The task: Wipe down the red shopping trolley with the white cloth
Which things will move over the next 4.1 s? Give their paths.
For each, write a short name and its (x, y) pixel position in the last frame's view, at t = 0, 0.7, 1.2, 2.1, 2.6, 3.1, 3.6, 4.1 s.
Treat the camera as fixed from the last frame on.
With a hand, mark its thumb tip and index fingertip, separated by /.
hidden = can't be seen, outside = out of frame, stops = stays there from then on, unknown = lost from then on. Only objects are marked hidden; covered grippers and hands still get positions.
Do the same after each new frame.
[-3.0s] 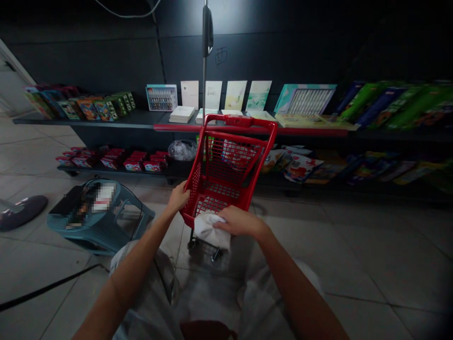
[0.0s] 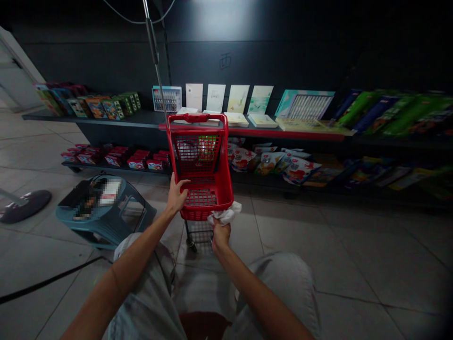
red shopping trolley: (200, 178) (203, 177) (203, 177) (202, 177) (208, 176) (216, 173) (213, 174) (218, 175)
white cloth: (225, 214) (223, 217) (196, 218) (226, 184) (228, 188) (232, 189) (226, 189) (218, 206)
left hand: (186, 190)/(190, 182) (186, 194)/(193, 182) (185, 194)/(193, 184) (187, 193)/(180, 174) (181, 192)/(181, 171) (212, 211)/(212, 210) (209, 208)/(202, 213) (199, 213)/(191, 219)
right hand: (211, 216)/(215, 213) (218, 212)/(220, 212) (192, 216)/(195, 212) (236, 187)/(226, 181) (229, 197)/(223, 196) (227, 201)/(223, 201) (224, 200)/(222, 200) (216, 208)/(218, 208)

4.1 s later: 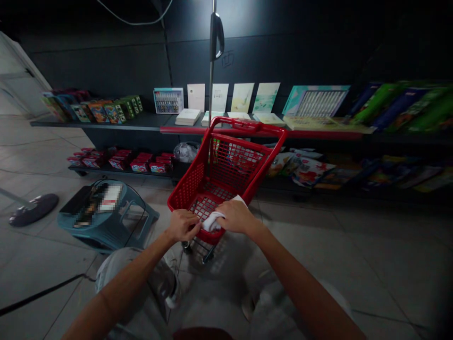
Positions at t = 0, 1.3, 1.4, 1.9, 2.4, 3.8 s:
red shopping trolley: (221, 181) (258, 180) (257, 178) (251, 174) stops
white cloth: (222, 215) (247, 193) (262, 189) (259, 183) (271, 181) (231, 186)
left hand: (201, 223)/(193, 229) (204, 209)/(198, 208) (201, 206)/(196, 207) (191, 198)/(190, 197) (192, 200)/(192, 199) (192, 197)/(197, 192)
right hand: (219, 217)/(221, 217) (243, 194)/(241, 194) (256, 190)/(254, 189) (246, 190)/(242, 183) (264, 189)/(255, 181) (224, 193)/(217, 185)

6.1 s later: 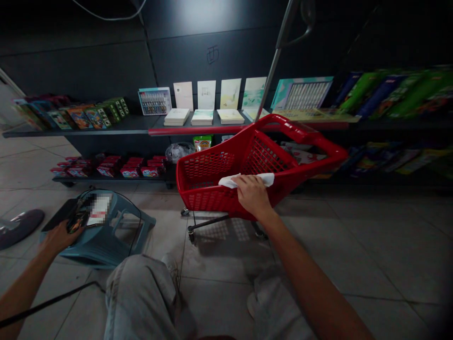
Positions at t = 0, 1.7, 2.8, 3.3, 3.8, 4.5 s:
white cloth: (246, 179) (246, 180) (247, 179) (247, 180) (240, 181) (258, 179)
left hand: (85, 226)/(68, 222) (84, 225)/(70, 223) (84, 225)/(74, 226) (75, 227)/(67, 232) unknown

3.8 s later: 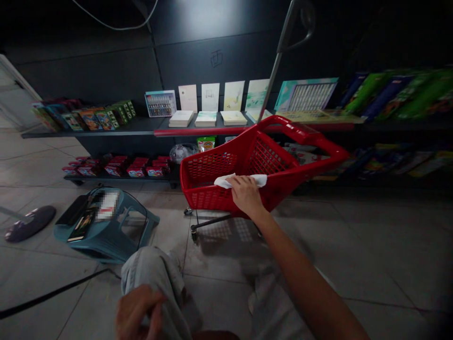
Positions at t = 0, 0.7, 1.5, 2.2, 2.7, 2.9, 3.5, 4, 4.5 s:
white cloth: (240, 180) (257, 178) (276, 173) (256, 176) (224, 184) (234, 181) (247, 179) (219, 185) (215, 185)
right hand: (233, 187)/(226, 181) (242, 183)/(238, 179) (261, 182)/(254, 174) (249, 184)/(241, 176) (217, 193)/(209, 183) (233, 189)/(224, 181) (239, 186)/(231, 179) (216, 201)/(205, 189) (210, 202)/(201, 193)

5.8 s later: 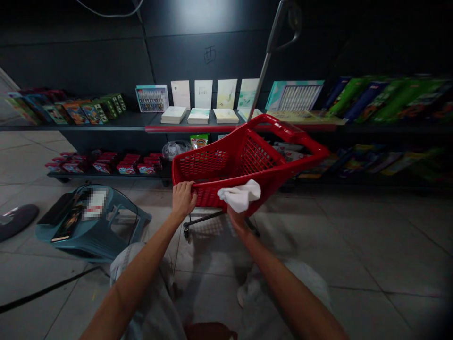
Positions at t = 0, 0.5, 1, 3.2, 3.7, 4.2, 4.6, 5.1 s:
white cloth: hidden (197, 213) (207, 208) hidden (233, 197) (216, 189) (276, 180) (210, 192)
left hand: (195, 193)/(195, 183) (196, 195)/(198, 185) (211, 211)/(215, 203) (194, 189)/(193, 183) stops

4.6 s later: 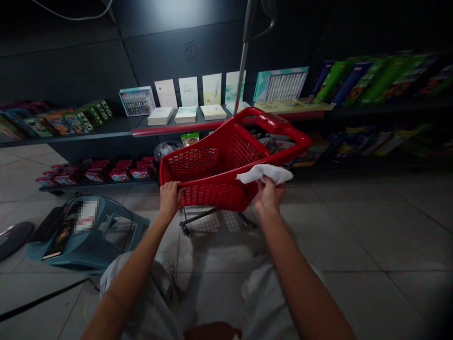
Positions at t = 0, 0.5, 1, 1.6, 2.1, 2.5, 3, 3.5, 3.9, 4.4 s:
red shopping trolley: (226, 163) (228, 164) (227, 163) (228, 165) (228, 164) (229, 163) (228, 165) (220, 169) (210, 171) (208, 170)
white cloth: (265, 174) (201, 193) (266, 173) (206, 195) (212, 178) (212, 180) (248, 164) (226, 171) (210, 176) (250, 162)
left hand: (183, 188)/(182, 185) (185, 190)/(183, 185) (183, 192)/(183, 185) (184, 193)/(184, 185) (185, 191)/(183, 187) (184, 191)/(183, 188) (177, 191)/(181, 188) (173, 191)/(170, 178) (184, 191)/(181, 175) (178, 190)/(178, 174)
right hand: (259, 175)/(268, 171) (201, 193)/(205, 186) (261, 172)/(270, 169) (211, 197)/(206, 186) (219, 178)/(214, 173) (217, 181)/(212, 174) (254, 168)/(250, 155) (231, 175)/(227, 164) (216, 184)/(209, 172) (258, 162)/(254, 157)

